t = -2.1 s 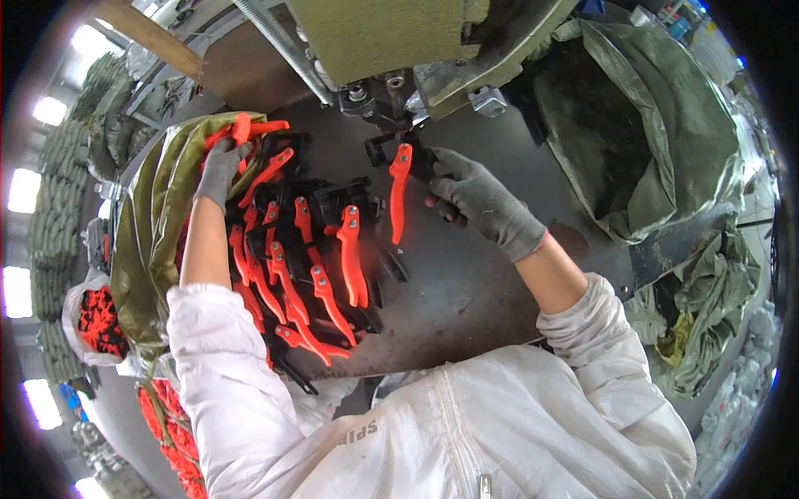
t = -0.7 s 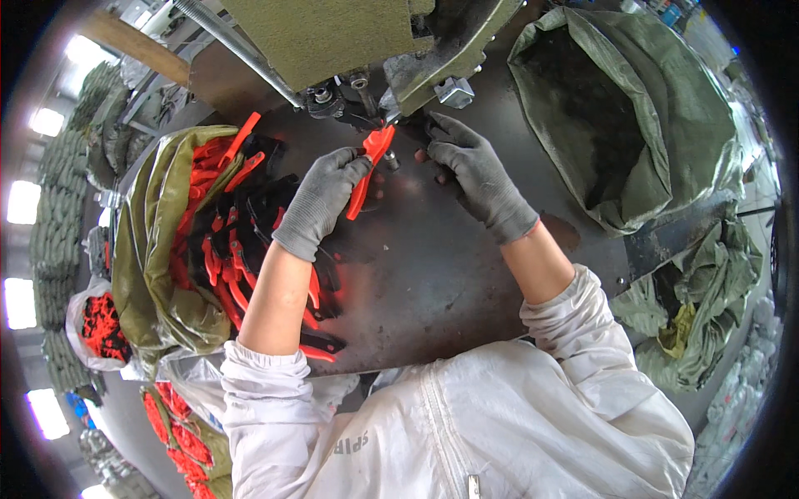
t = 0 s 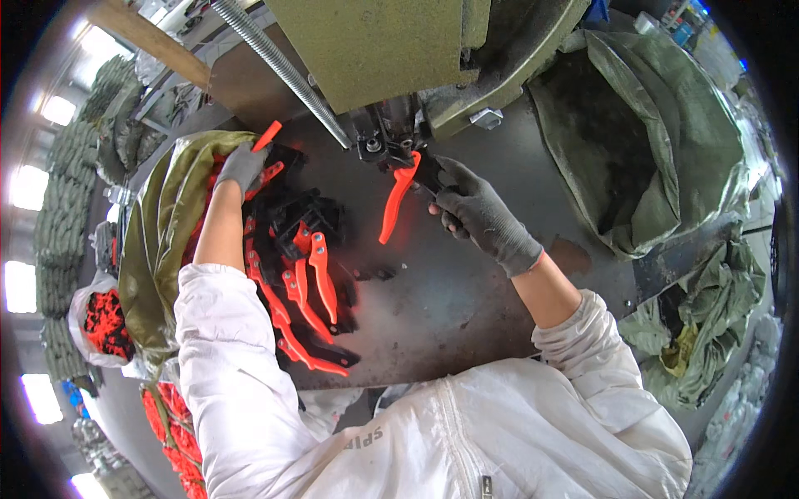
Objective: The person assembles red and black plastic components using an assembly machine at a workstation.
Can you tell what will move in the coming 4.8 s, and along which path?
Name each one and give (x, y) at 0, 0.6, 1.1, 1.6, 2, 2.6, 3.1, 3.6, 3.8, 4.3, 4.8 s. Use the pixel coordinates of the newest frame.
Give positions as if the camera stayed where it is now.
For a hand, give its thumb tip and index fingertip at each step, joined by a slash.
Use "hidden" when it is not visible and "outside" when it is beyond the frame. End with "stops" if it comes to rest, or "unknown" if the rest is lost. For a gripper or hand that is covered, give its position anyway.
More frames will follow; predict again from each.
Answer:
red plastic handle: (398, 196) (419, 206) (365, 272) stops
black plastic body: (428, 175) (449, 185) (388, 266) (388, 266) (388, 266) (388, 266) (388, 266) hidden hidden hidden hidden
red plastic handle: (262, 141) (304, 161) (363, 200) (403, 192) (399, 198) (404, 210) (393, 232) (384, 252) stops
black plastic body: hidden hidden hidden (462, 169) (432, 173) (427, 186) (431, 222) (413, 239) (405, 246) stops
red plastic handle: hidden hidden hidden hidden hidden (205, 168) (426, 184) (390, 185) (399, 185) stops
black plastic body: hidden hidden hidden hidden hidden hidden hidden (538, 142) (467, 160) (432, 174) (431, 170)
left hand: (257, 169)/(256, 167) (306, 160)/(307, 162) (374, 208)/(368, 209) (396, 175)/(405, 178) (325, 160)/(326, 156) (206, 163)/(200, 157) (428, 195)/(423, 192) (393, 181)/(399, 188) (405, 174)/(413, 184) (400, 179)/(381, 184) (224, 162)/(218, 163)
right hand: (441, 195)/(438, 160) (459, 208)/(452, 177) (600, 194)/(623, 180) (462, 171)/(451, 149) (447, 195)/(438, 169) (437, 204)/(427, 184) (442, 231)/(427, 210) (556, 164)/(554, 137) (473, 168)/(464, 147) (442, 194)/(436, 164) (445, 194)/(439, 162)

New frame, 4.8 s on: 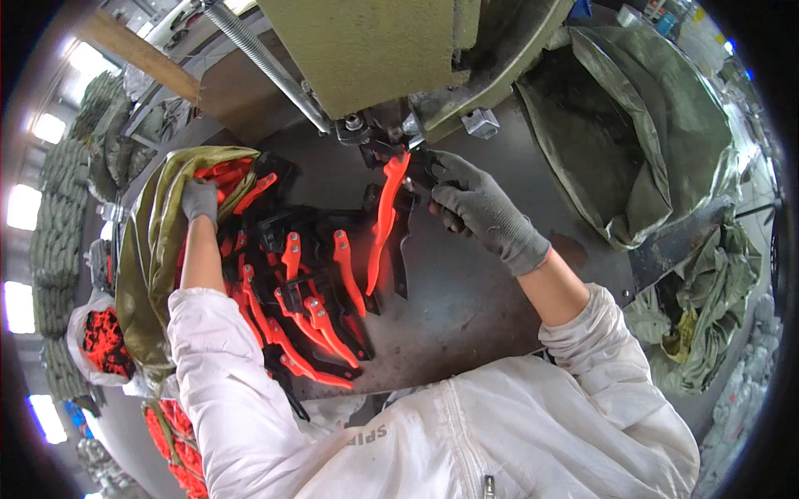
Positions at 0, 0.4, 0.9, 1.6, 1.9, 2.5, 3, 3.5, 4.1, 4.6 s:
red plastic handle: (390, 193) (405, 208) hidden hidden hidden hidden hidden hidden hidden hidden
red plastic handle: hidden (301, 194) (381, 190) (385, 188) (385, 195) (384, 194) (405, 195) (388, 204) (378, 175) hidden
black plastic body: hidden hidden hidden hidden hidden (431, 163) (427, 168) (411, 174) (415, 170) hidden
red plastic handle: hidden hidden hidden hidden hidden hidden hidden hidden (411, 192) (370, 204)
left hand: (215, 178)/(209, 179) (310, 188)/(315, 194) (376, 207)/(375, 214) (395, 178)/(401, 184) (394, 176)/(404, 183) (393, 175)/(404, 184) (323, 166)/(322, 163) (210, 204)/(207, 196) (395, 196)/(392, 204) (375, 198)/(383, 207)
right hand: (436, 195)/(429, 164) (442, 206)/(436, 177) (587, 112)/(591, 103) (442, 164)/(446, 130) (387, 119)/(385, 105) (447, 169)/(435, 149) (437, 191)/(426, 164) (432, 192)/(419, 163) (419, 210)/(413, 171) (562, 64)/(588, 52)

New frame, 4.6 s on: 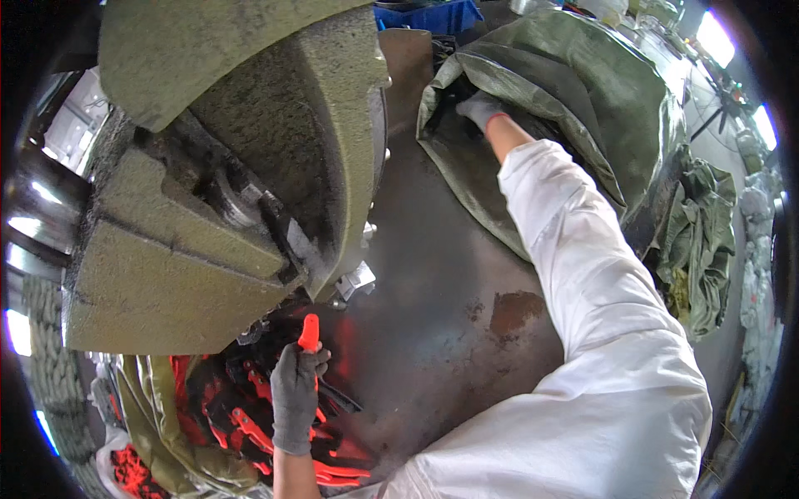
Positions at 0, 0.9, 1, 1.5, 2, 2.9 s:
red plastic handle: (308, 343) (312, 340) (318, 334) (319, 342) (320, 342) (318, 396)
black plastic body: hidden (377, 284) (361, 286) (333, 320) (332, 317) (298, 378)
bunch of black plastic parts: (452, 106) (452, 196) stops
left hand: (306, 348)/(317, 348) (308, 338)/(320, 334) (312, 333)/(325, 331) (317, 345)/(319, 339) (257, 492)/(247, 484) outside
right hand: (459, 101)/(483, 74) (392, 299)/(380, 252) (371, 306)/(357, 267) (350, 338)/(330, 308) (350, 335)/(334, 300) (322, 390)/(306, 346)

